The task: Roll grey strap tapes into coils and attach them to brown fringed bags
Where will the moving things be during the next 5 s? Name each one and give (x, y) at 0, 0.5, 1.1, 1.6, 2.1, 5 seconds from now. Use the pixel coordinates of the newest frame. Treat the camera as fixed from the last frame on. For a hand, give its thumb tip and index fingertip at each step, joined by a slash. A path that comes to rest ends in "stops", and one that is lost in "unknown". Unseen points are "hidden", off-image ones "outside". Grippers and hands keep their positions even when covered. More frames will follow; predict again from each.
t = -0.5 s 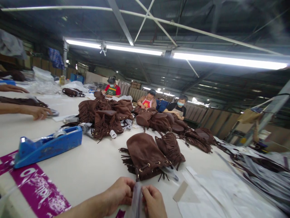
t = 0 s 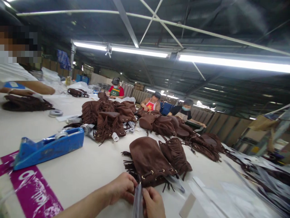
grey sleeved strap: (138, 201) (139, 201) (143, 197) (152, 190) (148, 193) (154, 211)
left hand: (136, 192)/(140, 192) (140, 188)/(137, 186) (140, 181)/(138, 181) (148, 187)/(149, 180) (143, 185)/(142, 186) (145, 166)/(144, 170)
right hand: (142, 186)/(143, 197) (144, 184)/(143, 194) (143, 204)/(141, 197) unknown

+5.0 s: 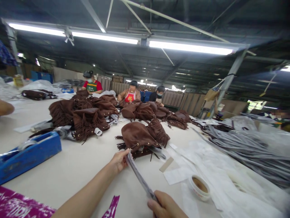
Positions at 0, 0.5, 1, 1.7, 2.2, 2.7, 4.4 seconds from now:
grey sleeved strap: (140, 178) (148, 161) (156, 145) (142, 159) (153, 168) (157, 186) hidden
brown fringed bag: (137, 139) (137, 139) (137, 136) (134, 139) (138, 141) (135, 144) hidden
left hand: (130, 149)/(130, 152) (130, 149)/(128, 145) (147, 150)/(148, 158) (141, 154)/(148, 163) (154, 163)/(154, 169) (148, 179)/(153, 182) unknown

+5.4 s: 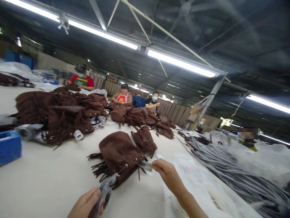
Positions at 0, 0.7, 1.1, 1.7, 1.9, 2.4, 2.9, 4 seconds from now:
grey sleeved strap: (105, 193) (111, 184) (115, 186) (113, 183) (113, 183) (115, 184) (116, 185) (112, 181)
small paper tape strip: (149, 165) (123, 188) (122, 187) (131, 187) (121, 186) (125, 197) (124, 188) (121, 208)
left hand: (104, 188)/(100, 209) (109, 178)/(114, 184) (115, 185)/(117, 194) (112, 181)/(118, 183) (112, 181)/(118, 185) (115, 185)/(119, 191) (116, 185)/(120, 191) (112, 179)/(110, 190)
right hand: (153, 168)/(151, 172) (129, 196)/(125, 195) (124, 192)/(123, 201) (131, 191)/(127, 188) (126, 194)/(120, 190) (121, 193)/(119, 196) (127, 185)/(124, 194) (125, 215)/(123, 192)

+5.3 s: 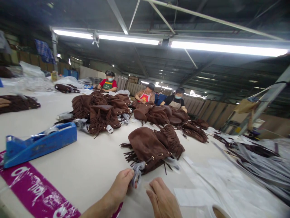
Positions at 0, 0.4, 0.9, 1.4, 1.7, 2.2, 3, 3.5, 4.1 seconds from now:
grey sleeved strap: (137, 173) (136, 171) (136, 170) (137, 172) (134, 169) (136, 166) (132, 171) (133, 170) (129, 167)
small paper tape strip: (144, 188) (142, 185) (140, 181) (138, 174) hidden hidden hidden hidden hidden
left hand: (137, 168)/(136, 182) (136, 168)/(134, 179) (136, 168)/(133, 177) (136, 171)/(134, 180) (133, 170)/(131, 179) (133, 169)/(129, 176) (128, 173)/(128, 172) (128, 174)/(129, 173) (127, 173)/(129, 174)
right hand: (150, 190)/(147, 191) (145, 190)/(146, 185) (143, 183)/(149, 183) (136, 172)/(143, 176) (138, 167)/(137, 170) (134, 167)/(136, 167) (138, 180)/(142, 179) (138, 171)/(136, 174) (131, 166)/(131, 172)

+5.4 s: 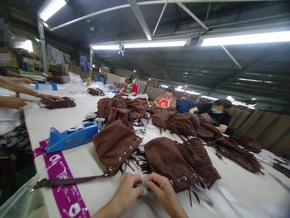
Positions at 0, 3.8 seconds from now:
grey sleeved strap: (144, 185) (156, 197)
small paper tape strip: (145, 183) (152, 197)
right hand: (146, 181)/(147, 189) (155, 205)/outside

